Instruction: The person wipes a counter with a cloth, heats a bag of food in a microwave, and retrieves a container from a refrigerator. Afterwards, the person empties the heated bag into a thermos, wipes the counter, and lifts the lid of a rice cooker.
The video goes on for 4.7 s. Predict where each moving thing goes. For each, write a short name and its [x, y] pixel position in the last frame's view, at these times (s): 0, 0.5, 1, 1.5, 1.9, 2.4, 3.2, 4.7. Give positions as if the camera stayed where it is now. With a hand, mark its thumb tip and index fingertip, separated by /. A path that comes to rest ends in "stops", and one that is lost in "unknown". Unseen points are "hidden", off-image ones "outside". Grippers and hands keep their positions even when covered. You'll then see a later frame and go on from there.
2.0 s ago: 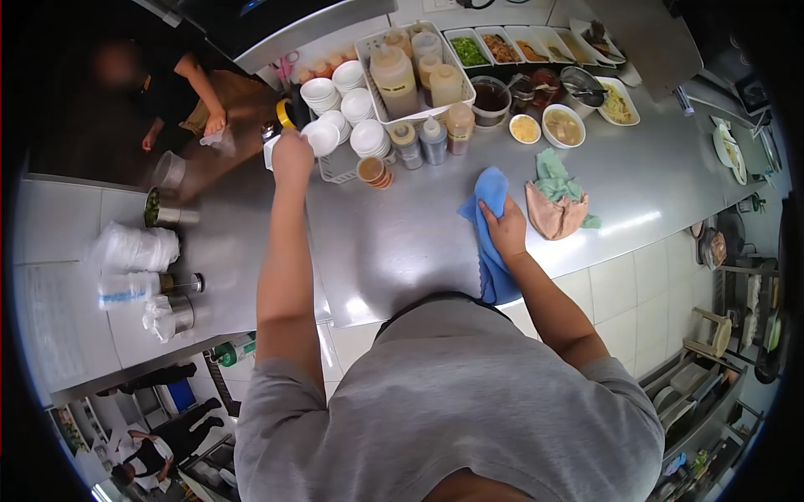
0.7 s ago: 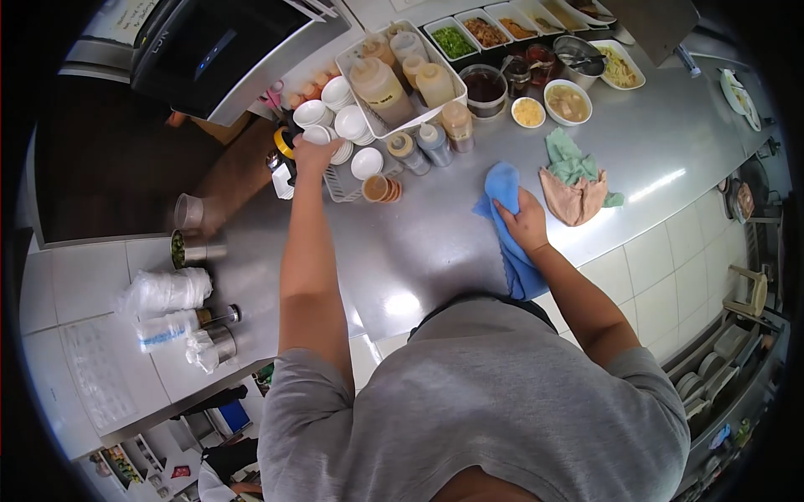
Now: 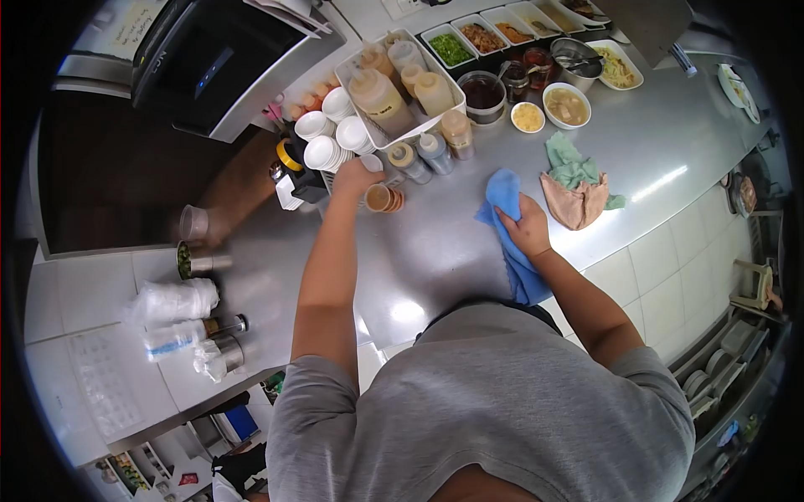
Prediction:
blue towel: [510, 232] [510, 230] [508, 228] [506, 227] [408, 257] [400, 316] [583, 331] [363, 469]
pink and green rags: [575, 188] [575, 188] [575, 188] [575, 188] [575, 188] [575, 188] [571, 186] [550, 219]
small white sauce dishes: [369, 166] [366, 169] [352, 161] [319, 146] [322, 155] stops
left hand: [385, 176]/[365, 172] [369, 185]/[354, 180] [368, 170]/[348, 166] [339, 150]/[317, 143] [343, 222]/[338, 216] [339, 256]/[339, 250] [558, 341]/[559, 309] [363, 438]/[361, 431]
right hand: [500, 210]/[511, 203] [501, 211]/[512, 201] [500, 209]/[510, 200] [500, 208]/[509, 193] [403, 283]/[405, 250] [400, 328]/[388, 318] [573, 245]/[572, 231] [526, 253]/[528, 229]

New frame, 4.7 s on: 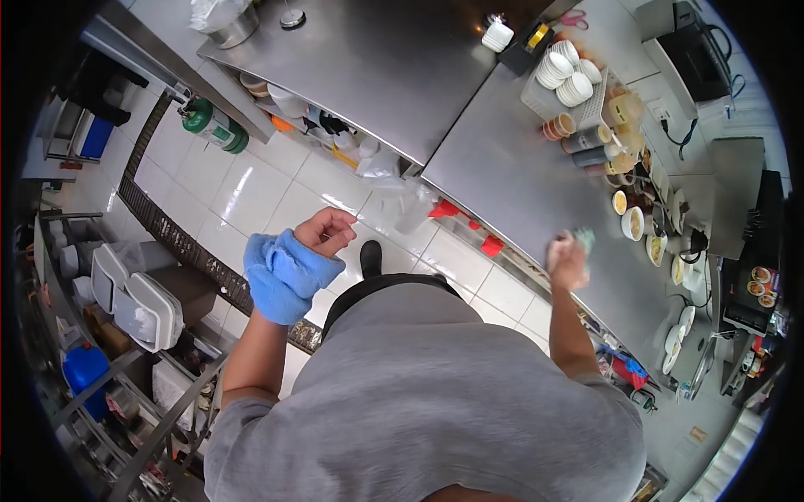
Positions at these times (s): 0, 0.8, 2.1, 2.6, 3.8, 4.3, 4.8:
blue towel: [286, 276] [425, 288] [647, 341] [606, 341] [713, 324] [710, 387] [682, 371]
pink and green rags: [572, 251] [581, 264] [623, 289] [641, 268] stops
white bowl of soup: [633, 223] [633, 223] [633, 223] [635, 221] [659, 339] [676, 374] [695, 348]
black microwave door: [751, 270] [751, 270] [751, 270] [751, 270] [751, 270] [739, 273] [723, 300]
left hand: [350, 235]/[353, 224] [480, 273]/[475, 250] [652, 305]/[666, 295] [624, 292]/[635, 276] [733, 330]/[740, 319] [714, 380]/[712, 375] [702, 336]/[698, 326]
right hand: [559, 248]/[573, 239] [578, 263]/[585, 254] [620, 278]/[630, 276] [635, 231]/[649, 231] [654, 350]/[674, 338] [669, 385]/[690, 372] [687, 362]/[710, 342]

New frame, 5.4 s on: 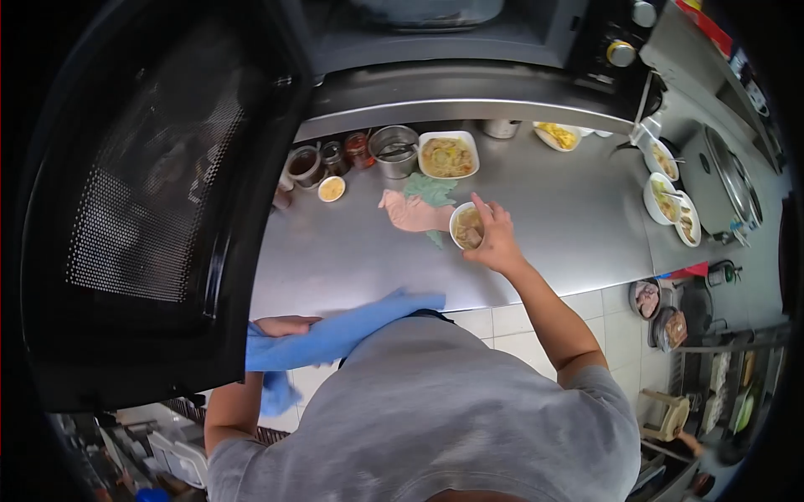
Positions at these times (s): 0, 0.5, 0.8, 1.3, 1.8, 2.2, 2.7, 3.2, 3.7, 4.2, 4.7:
blue towel: [329, 338] [321, 340] [317, 341] [311, 343] [321, 383] [248, 320] [241, 289] stops
pink and green rags: [420, 206] [420, 206] [420, 206] [372, 186] [394, 211] [404, 212] stops
white bowl of soup: [471, 227] [363, 230] [346, 225] stops
black microwave door: [157, 213] [157, 213] [157, 213] [157, 213] [157, 213] [157, 213] [157, 213] [214, 143] [157, 189] [250, 140] [388, 6]
clear round plastic container: [427, 13] [427, 13] [427, 13] [427, 13] [427, 13] [427, 13] [427, 13] outside [495, 142] [529, 231] [487, 229]
plastic bag of dark liquid: outside outside outside outside outside outside outside outside [484, 157] [536, 241] [502, 216]
left hand: [311, 326]/[326, 325] [279, 390]/[285, 385] [279, 358]/[278, 350] [298, 342]/[297, 332] [266, 413]/[266, 408] [206, 296]/[219, 294] [242, 289]/[234, 264] [250, 286]/[249, 263] [204, 298]/[207, 278] [427, 292]/[438, 231] [597, 58]/[579, 61]
right hand: [468, 252]/[476, 197] [368, 252]/[358, 204] [349, 222]/[363, 182] [368, 189]/[361, 179] [402, 219]/[398, 198] [398, 234]/[394, 211] [385, 236]/[387, 199] [442, 16]/[440, 3] [588, 227]/[609, 209] [556, 283]/[562, 280] [527, 130]/[536, 116]

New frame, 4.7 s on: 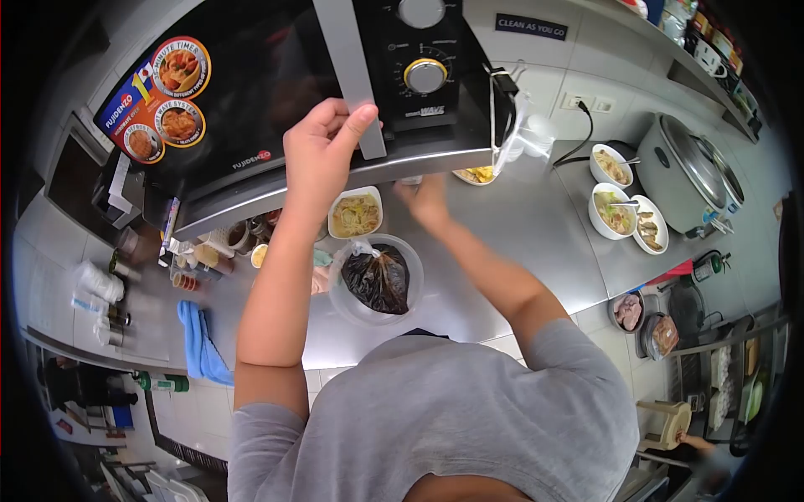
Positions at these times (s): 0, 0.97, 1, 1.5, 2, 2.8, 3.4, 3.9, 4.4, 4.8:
black microwave door: [245, 100] [248, 145] [248, 145] [248, 145] [248, 145] [248, 145] [248, 145] [220, 187] [119, 294] [125, 292]
plastic bag of dark liquid: [376, 277] [376, 277] [376, 277] [373, 279] [350, 261] [362, 309] [363, 312] [401, 290] [236, 88] [228, 108]
steel thermos jug with black top: [410, 182] [466, 244] [465, 243] [455, 253] stops
black thermos lid: hidden [470, 212] [483, 202] [500, 263] hidden hidden hidden hidden hidden hidden
left hand: [371, 104]/[369, 112] [485, 265]/[433, 213] [484, 264]/[433, 213] [387, 295]/[394, 295] [359, 253]/[356, 250] [376, 298]/[379, 289] [319, 167]/[292, 101] [148, 373]/[225, 357] [148, 443]/[133, 400] [178, 431]/[166, 371]
right hand: [401, 182]/[412, 164] [469, 225]/[470, 187] [475, 220]/[479, 180] [492, 272]/[505, 262] [395, 298]/[403, 276] [376, 292]/[385, 269] [393, 302]/[393, 299] [438, 249]/[431, 250] [239, 36]/[236, 43] [230, 137]/[225, 84]

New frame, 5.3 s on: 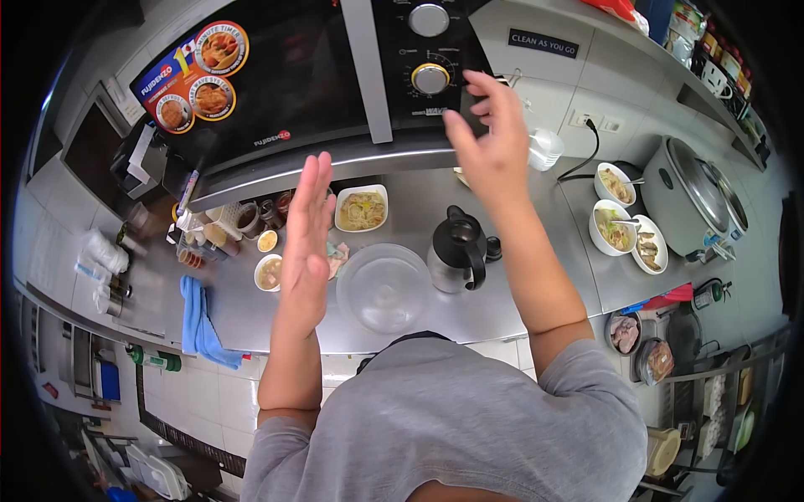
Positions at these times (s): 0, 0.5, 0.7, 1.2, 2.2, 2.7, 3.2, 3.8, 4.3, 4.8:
blue towel: [201, 326] [201, 326] [201, 326] [201, 326] [201, 326] [201, 326] [201, 326] [204, 339] [280, 428] [275, 396]
pink and green rags: [335, 257] [335, 257] [335, 257] [335, 257] [335, 257] [335, 257] [318, 258] [258, 323] [225, 327] [544, 359]
clear round plastic container: [384, 289] [384, 289] [384, 289] [384, 289] [383, 288] [419, 269] [410, 268] stops
steel thermos jug with black top: [456, 251] [456, 251] [456, 251] [451, 247] [424, 195] stops
left hand: [324, 249]/[314, 152] [347, 231]/[342, 182] [331, 254]/[326, 212] [317, 280]/[317, 257] [339, 301]/[331, 292] [322, 316]/[316, 310] [265, 313]/[259, 304] [189, 333]/[182, 320] [264, 422]/[267, 416] [265, 390]/[268, 386]
right hand: [453, 119]/[471, 80] [409, 78]/[450, 79] [428, 113]/[462, 99] [456, 268]/[462, 231] [445, 262]/[453, 243] [459, 268]/[465, 249] [301, 267]/[296, 253] [244, 340]/[231, 325] [218, 341]/[207, 335] [536, 342]/[541, 337]

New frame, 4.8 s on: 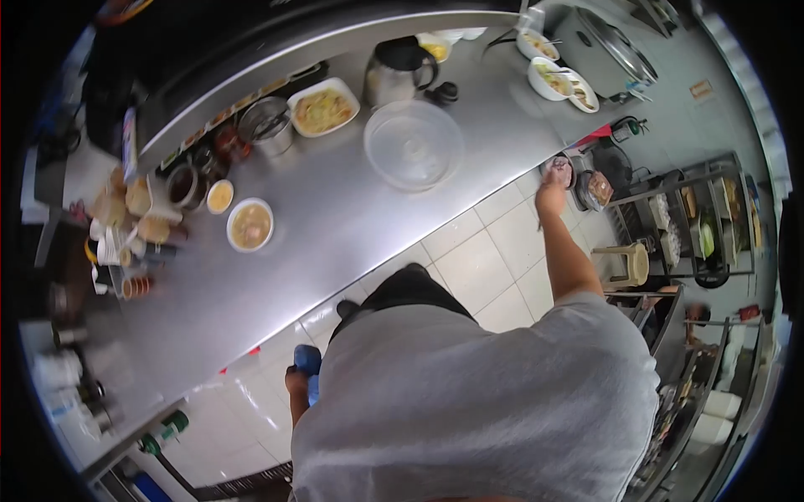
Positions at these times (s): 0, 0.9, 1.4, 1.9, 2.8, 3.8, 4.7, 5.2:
blue towel: [308, 369] [389, 323] [381, 349] [352, 373] [275, 410] [224, 390] [211, 388] [211, 388]
pink and green rags: [550, 191] [521, 111] [516, 118] [516, 118] [516, 118] [516, 118] [516, 118] hidden
left hand: [299, 369]/[296, 363] [386, 305]/[363, 313] [362, 370]/[361, 352] [335, 480]/[327, 471] [225, 401]/[209, 393] [216, 391]/[206, 376] [154, 404]/[144, 406] [161, 423]/[158, 418]
right hand: [543, 176]/[543, 173] [531, 109]/[540, 96] [456, 273]/[423, 261] [331, 405]/[329, 390] [274, 415]/[272, 402] [224, 389]/[217, 380] [232, 435]/[216, 415] [183, 432]/[177, 419]

